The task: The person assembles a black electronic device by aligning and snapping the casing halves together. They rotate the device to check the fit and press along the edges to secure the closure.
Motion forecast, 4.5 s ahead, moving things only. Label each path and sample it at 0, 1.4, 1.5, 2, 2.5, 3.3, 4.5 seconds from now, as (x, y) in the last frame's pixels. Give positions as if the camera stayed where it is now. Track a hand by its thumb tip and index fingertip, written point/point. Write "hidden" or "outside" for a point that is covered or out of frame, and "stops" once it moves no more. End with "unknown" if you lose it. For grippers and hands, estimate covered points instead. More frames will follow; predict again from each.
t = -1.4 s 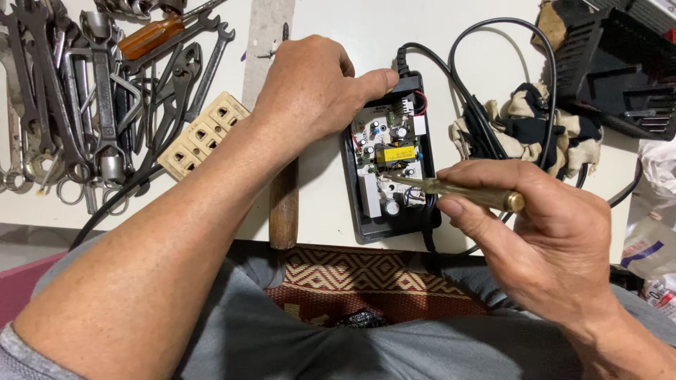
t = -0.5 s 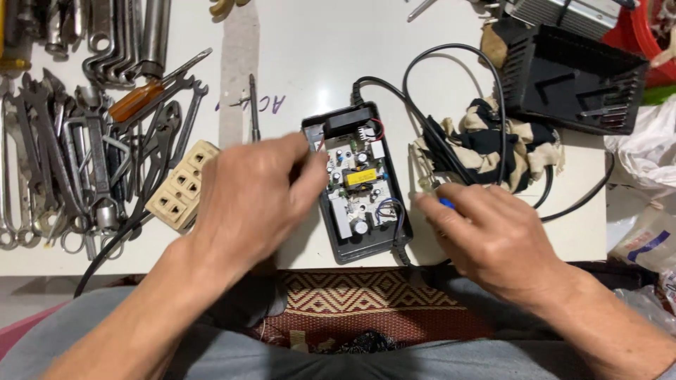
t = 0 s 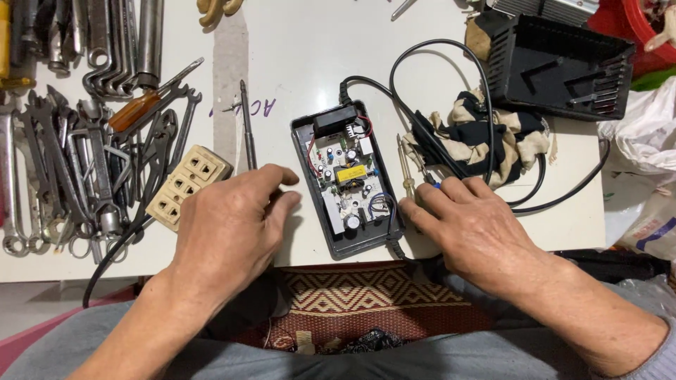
black vented plastic charger cover: (560, 70) (560, 65) (559, 64) (572, 42) (463, 121) (302, 99) (321, 111)
left hand: (299, 199)/(292, 182) (332, 184)/(315, 173) (332, 179)/(313, 172) (343, 156)/(341, 142) (378, 145)/(368, 158) (219, 88)/(235, 73) (240, 108)/(233, 103)
right hand: (452, 236)/(406, 203) (568, 115)/(564, 103) (590, 120)/(583, 100) (632, 101)/(621, 102) (553, 167)/(503, 166) (428, 236)/(427, 229) (398, 257)/(413, 257)

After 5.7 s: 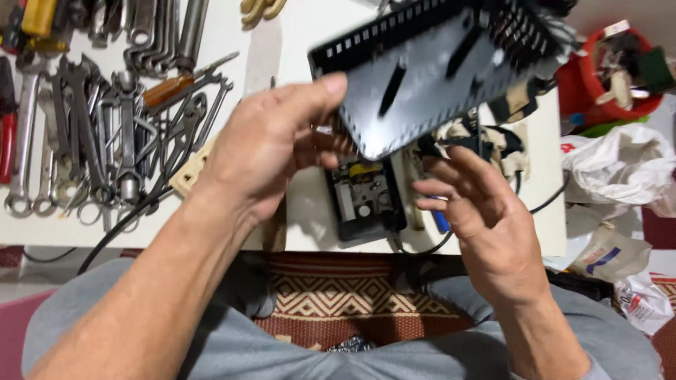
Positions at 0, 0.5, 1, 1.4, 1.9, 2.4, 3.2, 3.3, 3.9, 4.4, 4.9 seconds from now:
black vented plastic charger cover: (438, 72) (477, 105) (501, 81) (494, 79) (569, 92) (574, 101) (405, 160) (406, 161) (405, 152) (406, 157) (393, 156)
left hand: (342, 82)/(321, 119) (379, 130)/(375, 133) (368, 101)/(354, 127) (356, 89)/(377, 100) (401, 138)/(426, 160) (390, 118)/(399, 139) (380, 122)/(365, 103) (378, 123)/(366, 102) (381, 133)/(353, 77) (363, 111)/(358, 79) (349, 80)/(341, 67)
right hand: (456, 203)/(454, 149) (509, 165)/(482, 144) (574, 177)/(540, 122) (532, 192)/(513, 73) (516, 188)/(515, 98) (556, 177)/(556, 83) (378, 214)/(458, 141) (379, 213)/(461, 141) (372, 209)/(453, 139) (372, 212)/(455, 146) (375, 221)/(443, 159)

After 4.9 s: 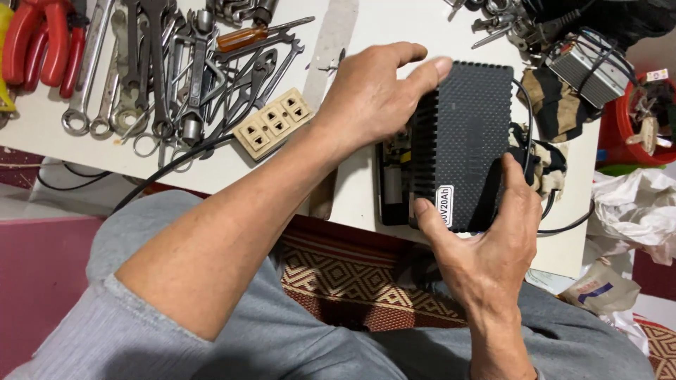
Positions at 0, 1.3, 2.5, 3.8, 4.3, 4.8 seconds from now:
black vented plastic charger cover: (463, 146) (421, 148) (419, 152) (419, 153) (421, 154) (425, 150)
black charger base with circuit board and cords: (395, 174) (395, 174) (395, 174) (395, 174) (383, 188) (382, 214)
left hand: (446, 62)/(425, 49) (408, 93)/(387, 108) (400, 93)/(380, 112) (400, 92)/(386, 108) (417, 111)/(381, 97) (464, 123)/(393, 61)
right hand: (427, 205)/(512, 157) (396, 198)/(456, 155) (391, 203)/(450, 159) (388, 202)/(450, 159) (387, 207)/(472, 154) (384, 224)/(464, 162)

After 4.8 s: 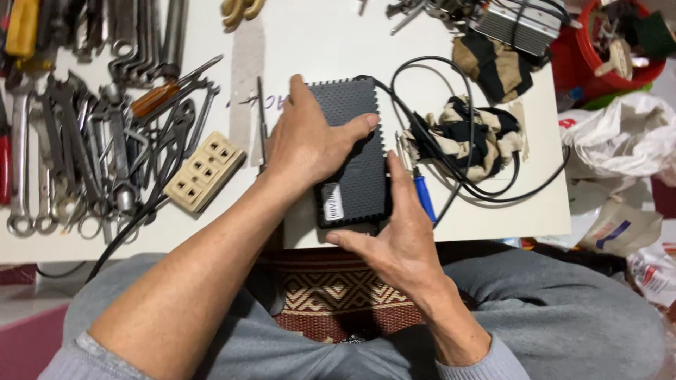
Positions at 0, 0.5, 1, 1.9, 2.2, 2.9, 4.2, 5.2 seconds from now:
black vented plastic charger cover: (349, 153) (350, 150) (354, 147) (357, 144) (356, 147) (343, 136) (344, 132) (356, 124)
black charger base with circuit board and cords: (351, 220) (379, 173) (377, 166) (373, 166) (368, 167) (347, 159) (345, 164) (355, 159)
left hand: (375, 116)/(294, 75) (391, 125)/(296, 60) (400, 128)/(316, 53) (397, 140)/(319, 57) (392, 146)/(329, 58) (363, 161)/(313, 68) (364, 163)/(307, 71) (382, 151)/(322, 64)
right hand: (330, 237)/(392, 153) (418, 176)/(409, 134) (404, 114)/(404, 80) (383, 137)/(378, 96) (387, 107)/(381, 75) (377, 112)/(378, 98) (382, 106)/(384, 94) (383, 107)/(379, 95)

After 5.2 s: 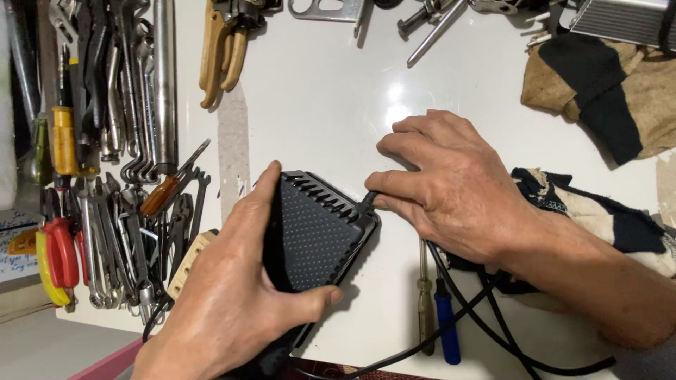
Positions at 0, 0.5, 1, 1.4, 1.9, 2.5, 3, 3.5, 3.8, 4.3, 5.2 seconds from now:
black vented plastic charger cover: (312, 253) (287, 262) (98, 327) (136, 328) (191, 286) outside (185, 366) (239, 344) (271, 322) (286, 307) (294, 299)
black charger base with circuit board and cords: (359, 248) (335, 262) (335, 262) (335, 262) (335, 262) (335, 262) (335, 262) (335, 262) hidden hidden hidden
left hand: (348, 295)/(272, 163) (323, 298)/(240, 151) outside/(160, 238) (64, 290)/(133, 242) (168, 237)/(141, 238) (24, 317)/(174, 288) (104, 369)/(173, 219) (287, 379)/(209, 230) (316, 340)/(239, 222) (324, 321)/(260, 211) (331, 309)/(272, 198)
right hand: (376, 200)/(368, 184) (370, 205)/(366, 184) (402, 311)/(383, 233) outside outside outside outside outside/(373, 379) outside/(375, 376) outside/(382, 372) outside/(361, 352)

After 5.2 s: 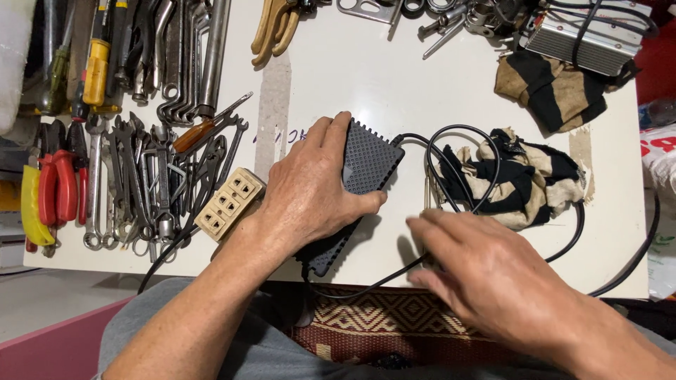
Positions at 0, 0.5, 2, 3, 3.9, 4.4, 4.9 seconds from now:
black vented plastic charger cover: (351, 193) (348, 189) (352, 187) (343, 192) (359, 188) (363, 202) (360, 203)
black charger base with circuit board and cords: hidden hidden (298, 270) (293, 270) (316, 264) (316, 271) (309, 264)
left hand: (382, 197)/(345, 113) (381, 196)/(344, 107) (397, 196)/(341, 110) (362, 177)/(321, 165) (357, 174)/(335, 199) (353, 186)/(309, 138) (334, 189)/(315, 146)
right hand: (410, 277)/(407, 223) (367, 233)/(418, 144) (358, 244)/(398, 146) (354, 244)/(358, 171) (404, 207)/(392, 175) (351, 286)/(402, 181) (356, 274)/(398, 183)

